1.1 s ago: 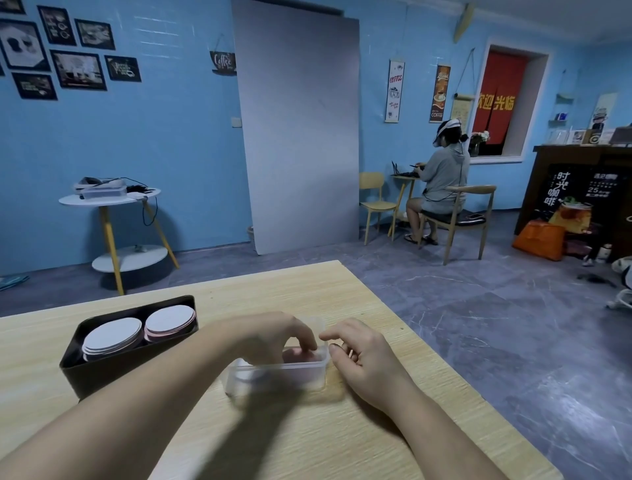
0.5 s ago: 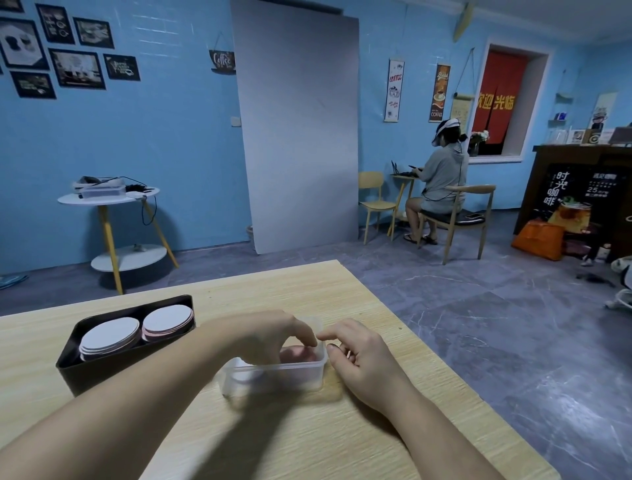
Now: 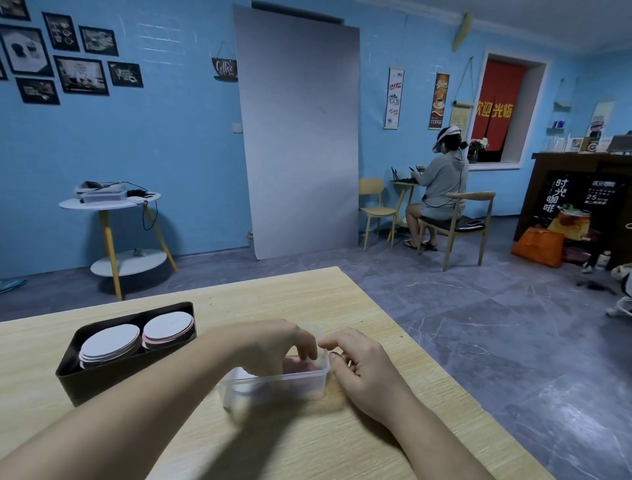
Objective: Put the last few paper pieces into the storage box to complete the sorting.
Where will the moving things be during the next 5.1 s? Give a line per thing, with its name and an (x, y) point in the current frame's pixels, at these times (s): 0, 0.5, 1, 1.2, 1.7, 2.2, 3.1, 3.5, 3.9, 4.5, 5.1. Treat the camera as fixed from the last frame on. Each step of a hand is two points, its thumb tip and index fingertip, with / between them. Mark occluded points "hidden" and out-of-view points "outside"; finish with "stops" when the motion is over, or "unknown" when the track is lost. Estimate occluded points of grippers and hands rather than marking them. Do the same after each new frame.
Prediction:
pink round paper piece: (297, 367) (295, 367) (294, 365) (290, 356) (249, 335) (115, 335) (102, 339) stops
left hand: (307, 367)/(315, 359) (299, 363)/(313, 354) (299, 370)/(312, 357) (282, 371)/(304, 342) (241, 358)/(263, 318) (113, 362)/(125, 325) (100, 353)/(108, 332) (112, 338)/(115, 328) (194, 364)/(199, 353) (207, 389)/(217, 375) (207, 385)/(216, 376)
right hand: (331, 356)/(318, 347) (328, 359)/(316, 349) (328, 360)/(316, 350) (327, 360)/(317, 350) (331, 353)/(311, 342) (223, 362)/(224, 361) (225, 360)/(232, 360) (242, 361)/(247, 362) (262, 353)/(263, 355) (253, 372)/(250, 355) (246, 397)/(232, 359)

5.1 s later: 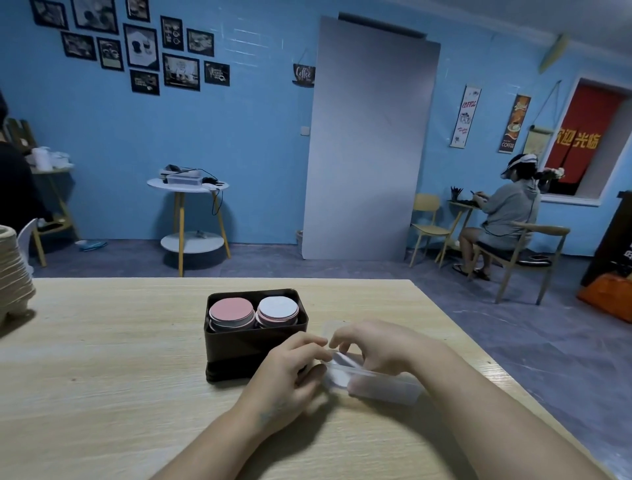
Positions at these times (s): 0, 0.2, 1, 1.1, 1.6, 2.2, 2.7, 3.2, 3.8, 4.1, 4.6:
white round paper piece: (345, 368) (344, 367) (360, 334) (355, 330) (281, 298) (278, 307) (278, 307) (278, 307) (278, 307) (278, 307) hidden
pink round paper piece: hidden hidden (344, 368) (344, 368) (344, 368) (344, 368) (343, 369) (344, 368) (354, 340) (337, 322) (275, 303)
left hand: (322, 368)/(333, 362) (321, 367)/(333, 362) (307, 351)/(315, 346) (289, 344)/(297, 338) (227, 337)/(236, 328) (244, 339)/(251, 335) (323, 371)/(333, 361) (322, 370)/(331, 364) (323, 365)/(331, 355) (267, 330)/(275, 327) (215, 335)/(219, 336)
right hand: (349, 387)/(332, 349) (350, 383)/(334, 351) (368, 356)/(359, 339) (360, 352)/(355, 336) (274, 314)/(285, 295) (310, 320)/(310, 310) (353, 362)/(347, 352) (354, 383)/(333, 361) (356, 360)/(350, 329) (335, 337)/(334, 311) (266, 313)/(277, 299)

